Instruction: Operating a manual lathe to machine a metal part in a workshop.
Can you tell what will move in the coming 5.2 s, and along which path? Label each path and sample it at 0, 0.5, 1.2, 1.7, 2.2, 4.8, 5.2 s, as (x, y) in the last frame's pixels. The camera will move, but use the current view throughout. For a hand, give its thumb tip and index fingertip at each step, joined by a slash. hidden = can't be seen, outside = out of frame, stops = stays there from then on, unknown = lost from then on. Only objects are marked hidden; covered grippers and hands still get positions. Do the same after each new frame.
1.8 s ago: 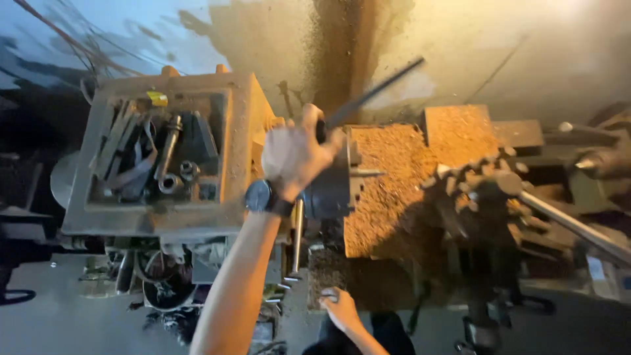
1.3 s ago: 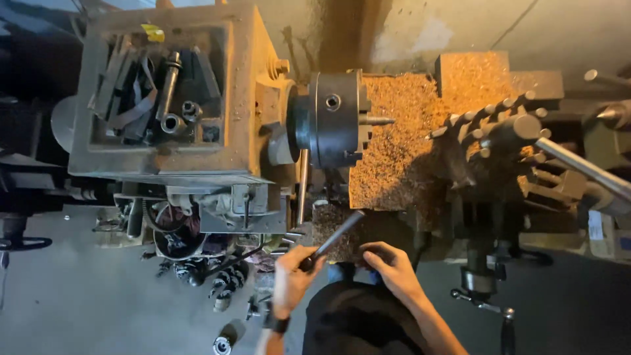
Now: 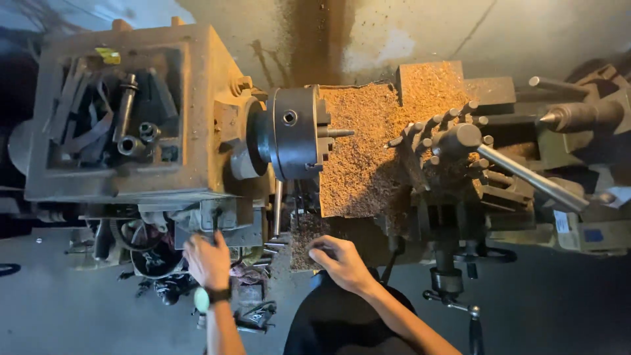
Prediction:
small black switch lever: (216, 221) (216, 224) (210, 226) hidden hidden hidden outside
left hand: (218, 232)/(203, 238) (224, 218)/(220, 234) (221, 237)/(206, 223) (328, 264)/(325, 251) (319, 309)/(316, 303) outside outside/(346, 339)
right hand: (313, 253)/(311, 250) (320, 252)/(315, 247) (330, 251)/(325, 247) (342, 262)/(340, 258) (352, 301)/(353, 297) unknown

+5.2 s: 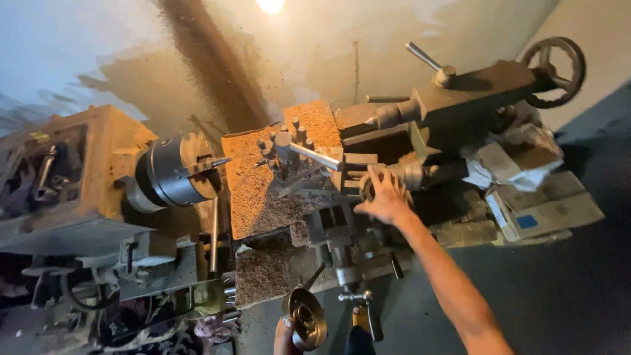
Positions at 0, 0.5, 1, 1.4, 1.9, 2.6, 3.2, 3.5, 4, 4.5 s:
round lathe chuck with arbor: (179, 171) (179, 171) (179, 171) (179, 171) (179, 171) (179, 171) (179, 171) (179, 171) (179, 171) (234, 160)
round metal drum with holes: (306, 319) (290, 301) (299, 274) (326, 275) (350, 282) (357, 282) (317, 269) (306, 264) (304, 241) (294, 196)
notched round metal clutch hub: (382, 185) (389, 178) (439, 175) stops
black carriage handwheel: (371, 155) (371, 155) (371, 155) (409, 267) (422, 261) (438, 288) (452, 256) stops
lathe carriage with tool post: (293, 158) (293, 158) (293, 158) (306, 168) (288, 174) (298, 189) (367, 157) stops
silver cross-slide crank handle: (355, 297) (355, 297) (381, 304) (411, 300) stops
left hand: (290, 319)/(303, 302) (278, 298)/(284, 282) (289, 277)/(305, 248) (322, 274)/(325, 253) (359, 276)/(347, 258) (369, 281)/(357, 263) (321, 292)/(316, 237) (289, 287)/(281, 223) (297, 265)/(286, 222) (219, 161)/(203, 141)
right hand: (358, 213)/(372, 166) (379, 206)/(397, 176) (406, 299)/(410, 296) (406, 295)/(416, 287) (410, 299)/(405, 308) (429, 300)/(431, 296) (373, 286)/(370, 269) (335, 270)/(313, 255) (338, 237)/(309, 231) (292, 195)/(302, 185)

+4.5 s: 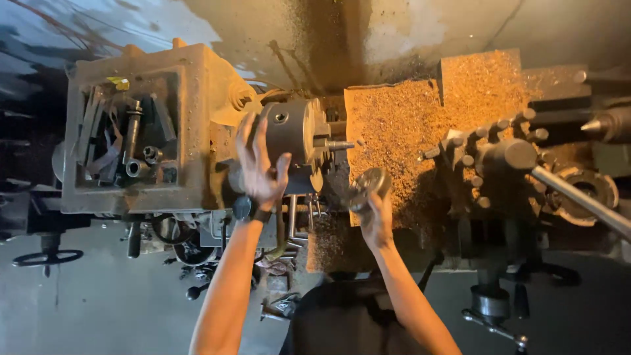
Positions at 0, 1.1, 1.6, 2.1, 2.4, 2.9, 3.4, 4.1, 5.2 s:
round lathe chuck with arbor: (294, 138) (297, 144) (336, 145) (320, 145) (288, 151) (292, 148) (292, 147) (299, 148) (297, 151)
round metal drum with holes: (368, 189) (354, 146) (337, 154) stops
steel spacer sleeve: (137, 169) (137, 169) (137, 169) (138, 172) (341, 145) (367, 155) (348, 148) hidden hidden
steel hex nut: (152, 155) (152, 155) (152, 155) (152, 155) (152, 155) (152, 155) (152, 155) (152, 155) (339, 147)
left hand: (290, 157)/(266, 124) (304, 154)/(280, 124) (316, 144)/(301, 122) (303, 142)/(291, 125) (277, 152)/(264, 136) (274, 146)/(260, 127) (274, 144)/(261, 126) (283, 150)/(269, 131) (284, 147)/(273, 132)
right hand: (373, 196)/(376, 173) (343, 171)/(355, 120) (181, 178)/(169, 147) (145, 184)/(142, 157) (338, 145)/(348, 127) (362, 163)/(367, 142) (342, 161)/(345, 140) (323, 138)/(319, 136) (327, 154)/(329, 137)

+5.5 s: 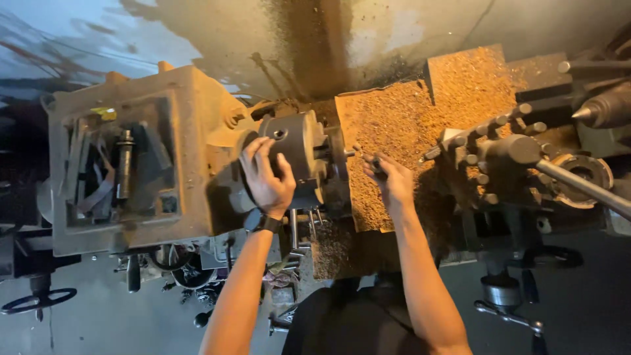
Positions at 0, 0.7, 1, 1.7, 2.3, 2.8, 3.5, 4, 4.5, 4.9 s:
steel hex nut: (372, 163) (351, 155) (351, 155) (355, 155) (355, 152) (355, 152) (350, 155) (348, 155) (341, 157) (332, 158)
right hand: (384, 160)/(377, 153) (354, 159)/(350, 147) (354, 161)/(351, 151) (357, 150)/(356, 148) (357, 150)/(356, 140) (356, 147)/(355, 146) (351, 146)/(350, 156) (355, 149)/(359, 163) (349, 147)/(352, 162) (345, 146)/(348, 160)

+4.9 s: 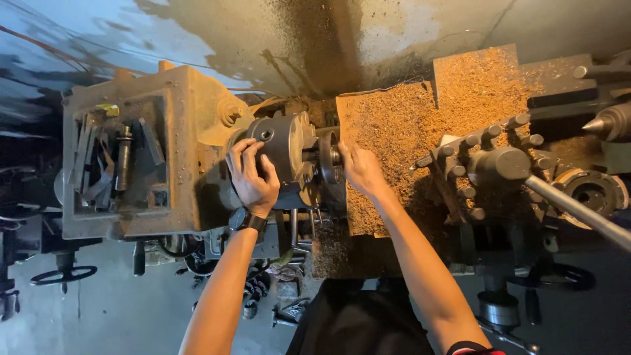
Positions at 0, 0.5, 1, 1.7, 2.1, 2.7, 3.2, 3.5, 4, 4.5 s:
open-end wrench: hidden hidden hidden hidden hidden (335, 229) (339, 226) (331, 244) (358, 190) (346, 177)
left hand: (263, 157)/(260, 144) (260, 156)/(259, 143) (260, 156)/(258, 142) (260, 155)/(258, 142) (262, 155)/(259, 142) (342, 226)/(338, 225) (338, 237)/(340, 246) (321, 280)/(323, 284) (328, 187)/(317, 149) (344, 195)/(330, 141)
right hand: (344, 147)/(348, 161) (343, 145)/(341, 148) (339, 156)/(340, 146) (338, 155)/(344, 157) (340, 146)/(343, 160) (354, 271)/(363, 287) (353, 282)/(362, 284) (344, 281)/(349, 281) (361, 199)/(353, 199) (350, 175)/(343, 183)

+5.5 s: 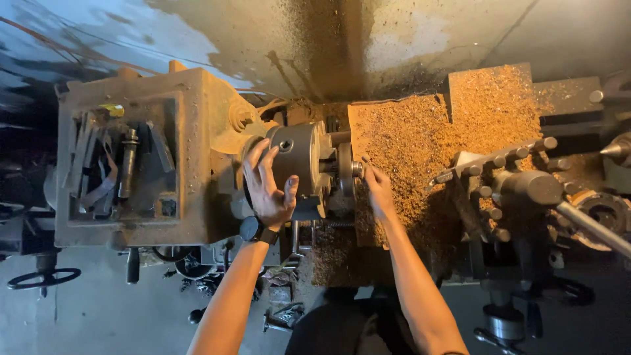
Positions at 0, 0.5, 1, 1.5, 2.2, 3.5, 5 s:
round lathe chuck with arbor: (298, 170) (298, 169) (295, 183) (303, 186) stops
small black switch lever: (229, 260) (229, 260) (229, 260) (225, 257) (228, 254) hidden (232, 282)
open-end wrench: (365, 171) (368, 173) (391, 205) (364, 267) (372, 267) (371, 259) (385, 310)
left hand: (296, 175)/(275, 148) (303, 161)/(284, 139) (309, 181)/(296, 166) (232, 263)/(224, 261) (242, 264)/(227, 249) (378, 272)/(378, 269) (396, 314)/(398, 305)
right hand: (367, 170)/(359, 178) (372, 171)/(368, 172) (382, 209)/(377, 218) (358, 281)/(355, 279) (361, 279)/(361, 279) (380, 289)/(386, 264) (547, 331)/(549, 334)

